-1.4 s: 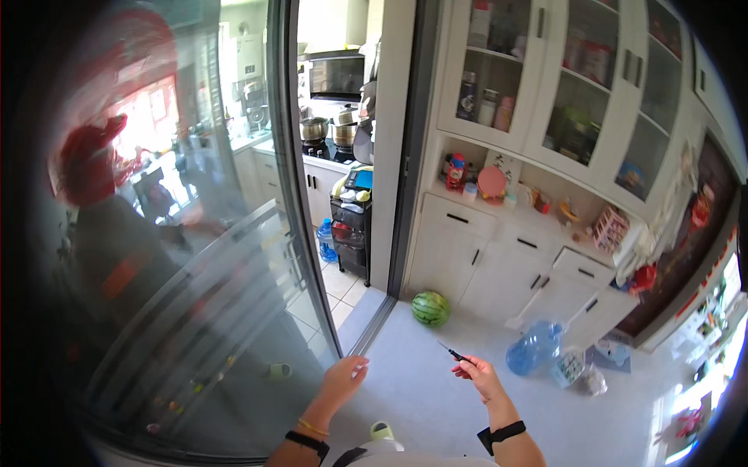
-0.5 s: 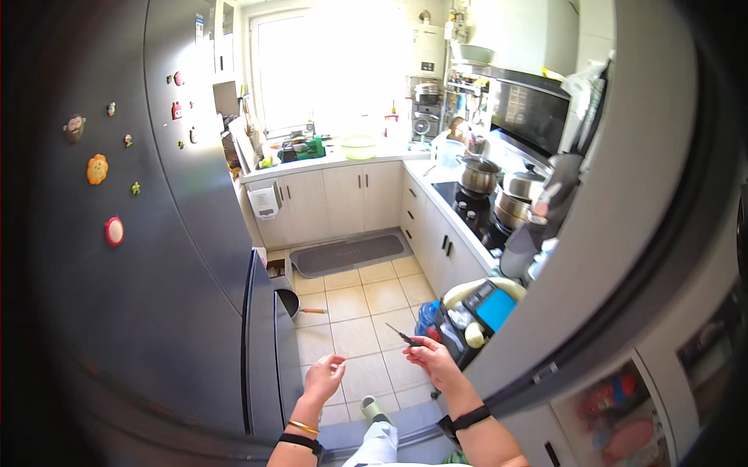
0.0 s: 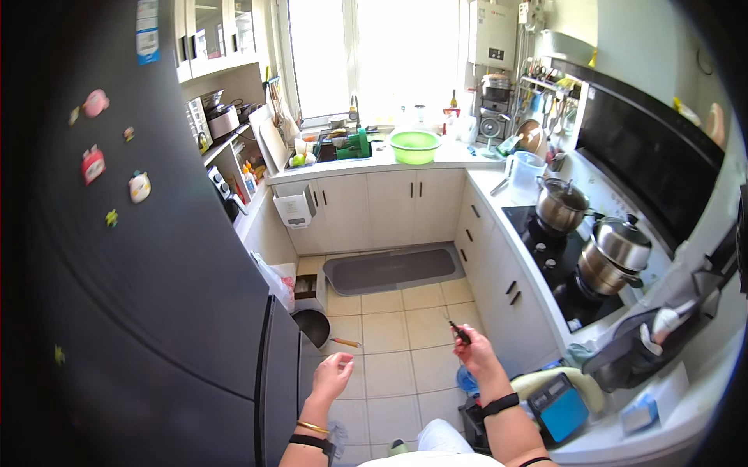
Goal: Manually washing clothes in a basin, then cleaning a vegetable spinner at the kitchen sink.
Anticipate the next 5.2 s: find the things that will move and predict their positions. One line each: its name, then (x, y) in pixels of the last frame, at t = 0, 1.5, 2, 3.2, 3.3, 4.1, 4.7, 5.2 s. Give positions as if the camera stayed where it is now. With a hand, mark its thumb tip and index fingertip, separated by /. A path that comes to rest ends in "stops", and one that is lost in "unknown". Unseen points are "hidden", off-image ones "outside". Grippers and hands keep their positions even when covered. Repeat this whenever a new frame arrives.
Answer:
small black-handled screwdriver: (458, 330) (379, 166) (382, 167) (380, 159) (379, 159) (393, 163) (386, 150) (382, 159)
small grey rag: hidden (384, 150) (384, 150) (383, 149) (383, 149) (394, 153) (378, 146) (367, 163)
left hand: (352, 364)/(350, 361) (363, 142)/(351, 139) (365, 144)/(355, 140) (354, 143)/(347, 139) (354, 144)/(348, 139) (355, 145)/(348, 139) (368, 148)/(370, 152) (367, 166)/(370, 167)
right hand: (466, 325)/(454, 329) (384, 165)/(381, 168) (387, 166)/(384, 169) (382, 159)/(384, 156) (380, 159)/(382, 156) (392, 164)/(393, 160) (381, 151)/(380, 152) (378, 158)/(379, 160)

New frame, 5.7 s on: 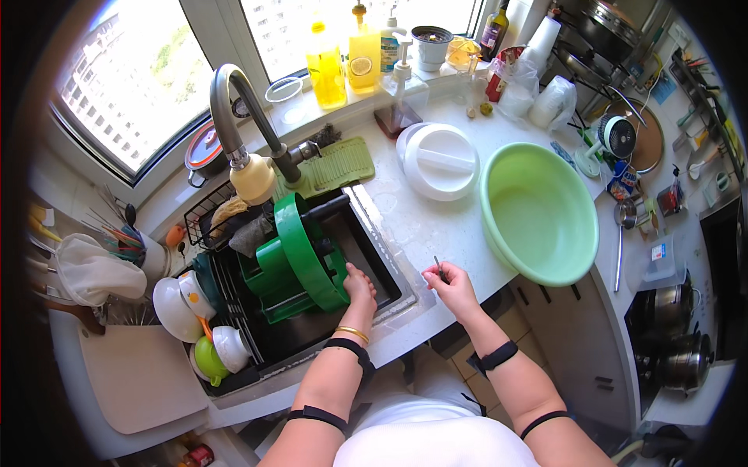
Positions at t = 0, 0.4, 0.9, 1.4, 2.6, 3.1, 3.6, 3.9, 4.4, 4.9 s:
small black-handled screwdriver: (441, 272) (392, 272) (408, 235) (382, 246) (385, 278) hidden hidden hidden hidden (378, 167)
small grey rag: (369, 269) (371, 264) (406, 244) (382, 247) hidden hidden hidden hidden hidden hidden
blue patterned cloth: (563, 154) (563, 154) (563, 154) (563, 154) (375, 177) (380, 203) (375, 181) (362, 187) (372, 158) (428, 248)
green ribbed drip mat: (331, 167) (331, 167) (331, 167) (331, 167) (331, 167) (331, 167) (325, 161) (336, 148) (337, 150) (328, 168)
left hand: (347, 260)/(361, 273) (355, 247)/(364, 248) (400, 224)/(411, 216) (373, 233)/(388, 231) (407, 267)/(414, 263) (355, 182)/(367, 163) (358, 168)/(362, 165) (350, 160)/(353, 155) (349, 168)/(354, 157) (373, 178)/(372, 166)
right hand: (427, 272)/(426, 276) (383, 276)/(386, 259) (420, 238)/(414, 223) (562, 171)/(561, 165) (406, 185)/(394, 176) (371, 221)/(360, 208) (373, 206)/(376, 184) (367, 209)/(360, 192) (360, 185)/(370, 164) (440, 266)/(433, 251)

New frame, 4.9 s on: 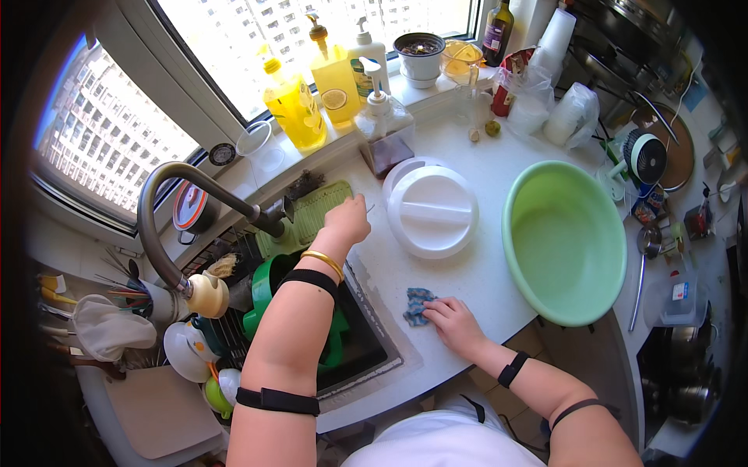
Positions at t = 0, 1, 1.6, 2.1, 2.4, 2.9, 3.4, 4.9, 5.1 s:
small black-handled screwdriver: (368, 209) (403, 248) stops
blue patterned cloth: (418, 306) (422, 293) (417, 316) (432, 340) (321, 412) (354, 402) (391, 333) (350, 336) (350, 337)
left hand: (360, 225)/(361, 209) (368, 381)/(366, 367) (325, 417)/(324, 408) (304, 434)/(300, 426) (304, 450)/(299, 444) (318, 461)/(312, 455) (339, 421)/(334, 412) (307, 378)/(296, 364) (288, 364)/(273, 348)
right hand: (432, 321)/(425, 307) (432, 322)/(428, 302) (427, 313)/(420, 303) (442, 340)/(433, 334) (334, 408)/(321, 408) (382, 414)/(353, 410) (378, 319)/(375, 313) (342, 305)/(350, 324) (343, 310)/(353, 326)

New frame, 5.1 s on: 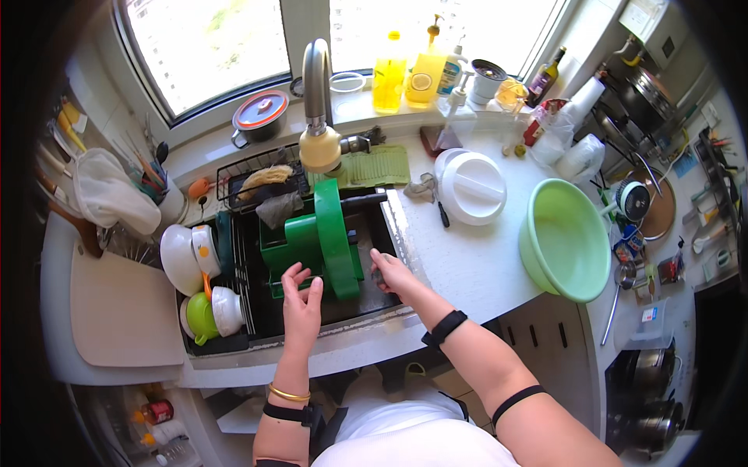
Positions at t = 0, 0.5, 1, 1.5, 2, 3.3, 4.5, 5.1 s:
small black-handled screwdriver: (442, 212) (442, 212) (395, 243) (375, 240) (351, 237) (345, 234) (339, 240) (341, 246)
green rotary vegetable slicer: (319, 242) (328, 240) (327, 246) (319, 253) (301, 259) (304, 265) (313, 261) (315, 263)
blue patterned cloth: (378, 276) (459, 277) stops
left hand: (317, 280)/(300, 266) (347, 228)/(310, 194) (320, 246)/(301, 206) (291, 250)/(276, 215) (256, 255)/(249, 217) (253, 274)/(245, 235) (263, 260)/(250, 233) (268, 266)/(252, 234)
right hand: (376, 250)/(378, 270) (431, 233)/(440, 215) (399, 249)/(395, 247) (378, 243)/(376, 246) (354, 238)/(354, 241) (349, 234)/(354, 239) (346, 241)/(354, 234) (348, 250)/(361, 257)

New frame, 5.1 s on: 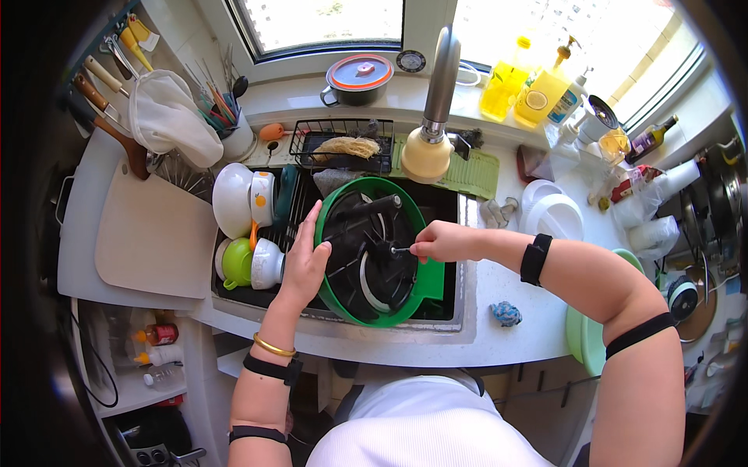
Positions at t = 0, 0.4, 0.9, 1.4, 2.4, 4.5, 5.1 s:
left hand: (326, 244)/(318, 204) (329, 243)/(321, 202) (338, 252)/(321, 204) (342, 250)/(320, 205) (342, 246)/(321, 202) unknown
right hand: (413, 252)/(422, 263) (428, 253)/(428, 244) (417, 253)/(416, 270) (418, 253)/(427, 248) (427, 252)/(427, 241) (426, 252)/(422, 241) (425, 253)/(414, 239)

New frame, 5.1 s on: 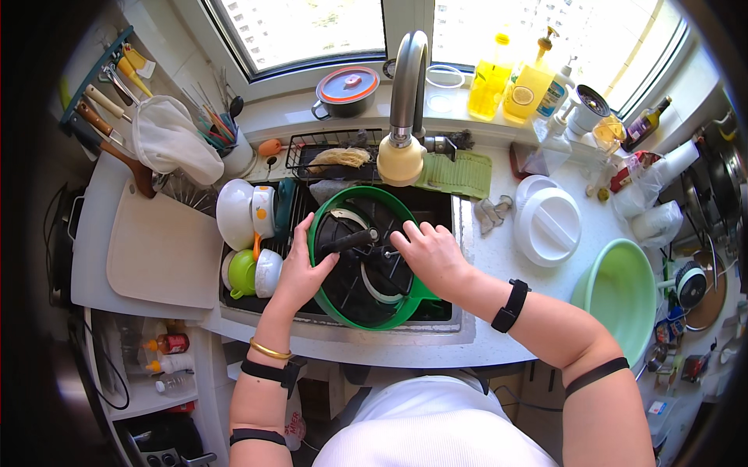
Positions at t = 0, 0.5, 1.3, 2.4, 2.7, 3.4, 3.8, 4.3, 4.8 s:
small black-handled screwdriver: (397, 252) (397, 253) (396, 243) (396, 242) (396, 242) (396, 238) (397, 237) (396, 241) (480, 248)
right hand: (418, 254)/(406, 241) (415, 262)/(409, 251) (392, 258)/(399, 253) (395, 257)/(400, 249) (393, 256)/(400, 250) (393, 255)/(401, 251) (394, 256)/(403, 252) (401, 254)/(400, 244) (473, 259)/(478, 257)

